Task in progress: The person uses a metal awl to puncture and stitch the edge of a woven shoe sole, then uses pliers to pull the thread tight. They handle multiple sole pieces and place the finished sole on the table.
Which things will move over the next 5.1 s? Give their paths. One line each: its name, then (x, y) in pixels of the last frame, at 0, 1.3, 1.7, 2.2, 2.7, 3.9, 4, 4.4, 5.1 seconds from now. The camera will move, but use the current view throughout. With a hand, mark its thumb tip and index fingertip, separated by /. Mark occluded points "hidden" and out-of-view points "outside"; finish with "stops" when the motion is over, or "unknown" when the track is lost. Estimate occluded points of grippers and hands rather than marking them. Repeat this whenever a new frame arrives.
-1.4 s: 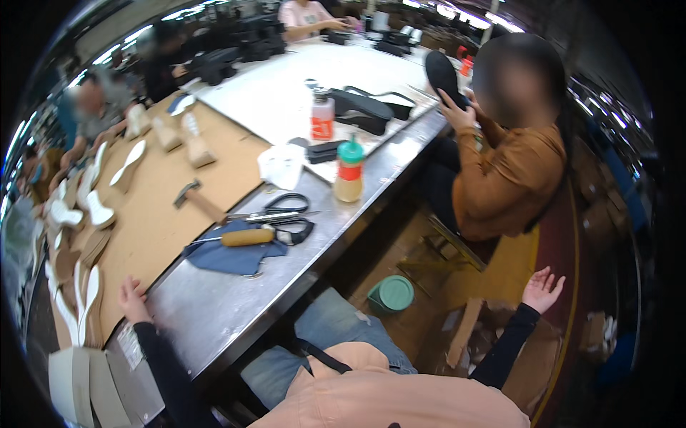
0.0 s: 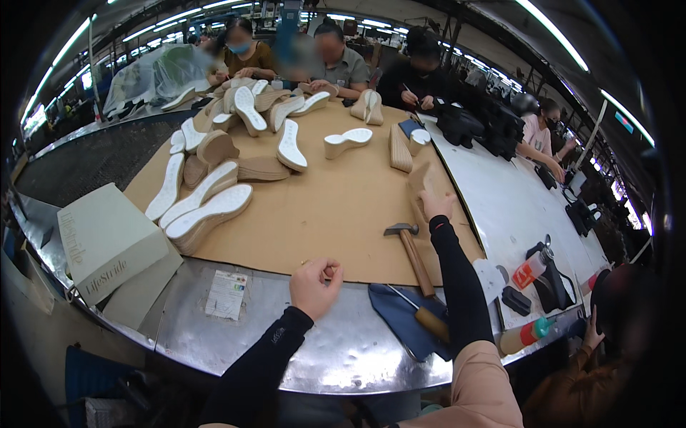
woven jute wedge sole: (420, 188) (354, 325) stops
steel-handled awl: (457, 319) (457, 319) (457, 319) (457, 319) (468, 314) (393, 302) (393, 303) (394, 311) (407, 310)
left hand: (339, 270)/(334, 269) (344, 285)/(331, 234) (341, 291)/(330, 236) (335, 299)/(327, 233) (337, 308)/(335, 239) (340, 315)/(332, 234) (339, 314)/(332, 234) (340, 315)/(331, 234) (343, 311)/(335, 243)
right hand: (416, 194)/(446, 188) (407, 361)/(411, 347) (443, 358)/(446, 353) (477, 333)/(478, 322) (473, 337)/(480, 329) (359, 314)/(374, 299) (358, 314)/(374, 301) (356, 319)/(373, 307) (361, 317)/(372, 308)

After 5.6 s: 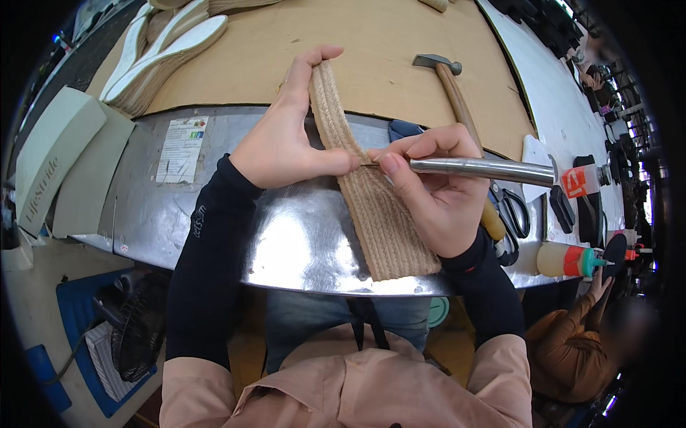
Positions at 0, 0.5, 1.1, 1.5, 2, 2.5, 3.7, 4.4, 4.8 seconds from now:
steel-handled awl: (463, 167) (464, 162) (466, 158) (468, 165) (468, 151) (463, 148) (472, 147) (463, 183) (469, 144)
right hand: (384, 162)/(404, 153) (387, 159)/(410, 148) (386, 155)/(409, 148) (387, 161)/(405, 153) (397, 152)/(414, 142) (393, 154)/(410, 140) (405, 149)/(424, 137) (379, 170)/(396, 165) (393, 150)/(411, 139)

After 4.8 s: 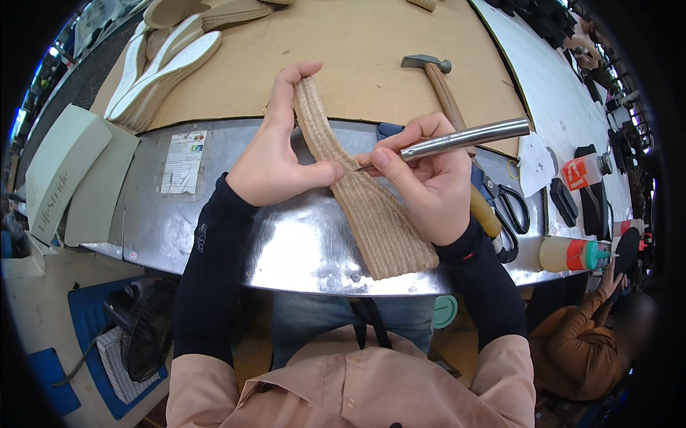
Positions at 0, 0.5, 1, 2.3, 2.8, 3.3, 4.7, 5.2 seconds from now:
steel-handled awl: (448, 141) (471, 129) (449, 126) (436, 121) (437, 119) (438, 122) (432, 134) (455, 151)
left hand: (336, 169)/(319, 69) (338, 169)/(328, 87) (337, 170)/(346, 155) (338, 159)/(340, 153) (335, 166)/(345, 134) (336, 166)/(309, 64) (337, 169)/(326, 67) (335, 168)/(326, 70)
right hand: (376, 153)/(394, 141) (407, 132)/(424, 120) (384, 135)/(401, 129) (380, 134)/(393, 124) (385, 129)/(397, 123) (378, 137)/(391, 127) (375, 151)/(389, 138) (379, 156)/(397, 148)

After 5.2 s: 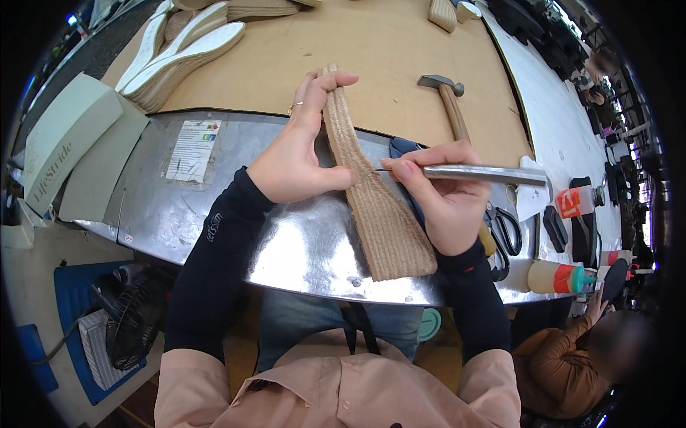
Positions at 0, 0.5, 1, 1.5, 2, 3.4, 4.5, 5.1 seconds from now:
steel-handled awl: (465, 172) (432, 246) (432, 244) (436, 239) (450, 228) (461, 168) (463, 147) (464, 182)
left hand: (349, 175)/(352, 79) (349, 173)/(361, 103) (344, 175)/(362, 162) (350, 175)/(364, 162) (353, 172)/(364, 161) (353, 166)/(368, 129) (356, 169)/(336, 66) (354, 168)/(340, 67)
right hand: (394, 168)/(412, 164) (387, 200)/(408, 205) (381, 196)/(406, 202) (382, 190)/(402, 197) (387, 192)/(412, 195) (387, 169)/(412, 163) (399, 154)/(419, 141) (390, 169)/(406, 166)

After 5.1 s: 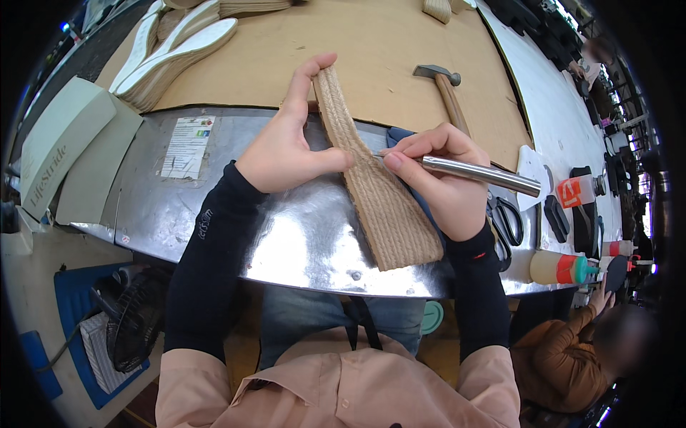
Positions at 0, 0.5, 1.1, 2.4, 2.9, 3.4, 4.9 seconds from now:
steel-handled awl: (463, 170) (456, 172) (456, 175) (447, 182) (452, 182) (457, 178) (448, 184)
right hand: (387, 159)/(403, 155) (383, 162)/(403, 164) (381, 161)/(404, 166) (369, 154)/(389, 157) (373, 155)/(394, 158) (376, 154)/(396, 157) (370, 156)/(390, 159)

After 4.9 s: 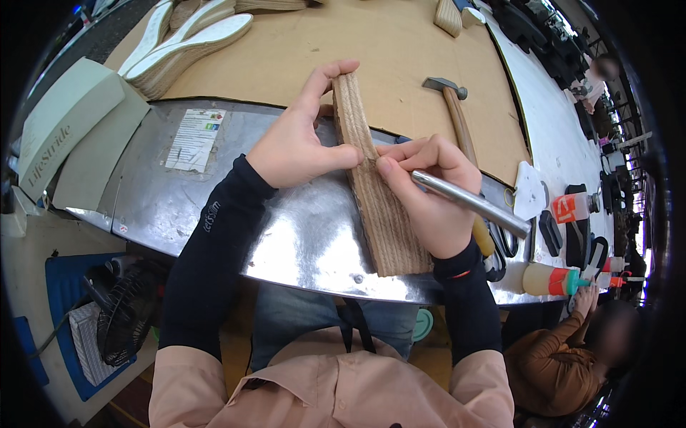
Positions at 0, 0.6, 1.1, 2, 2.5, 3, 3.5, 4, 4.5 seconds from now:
steel-handled awl: (454, 195) (451, 200) (457, 189) (457, 185) (462, 199) (460, 196) (454, 183) (455, 191) (468, 186)
right hand: (381, 162)/(400, 167) (381, 166)/(400, 175) (384, 160)/(401, 166) (383, 159)/(401, 165) (387, 162)/(406, 173) (384, 161)/(402, 169) (381, 152)/(397, 160) (380, 155)/(400, 163) (398, 155)/(417, 159)

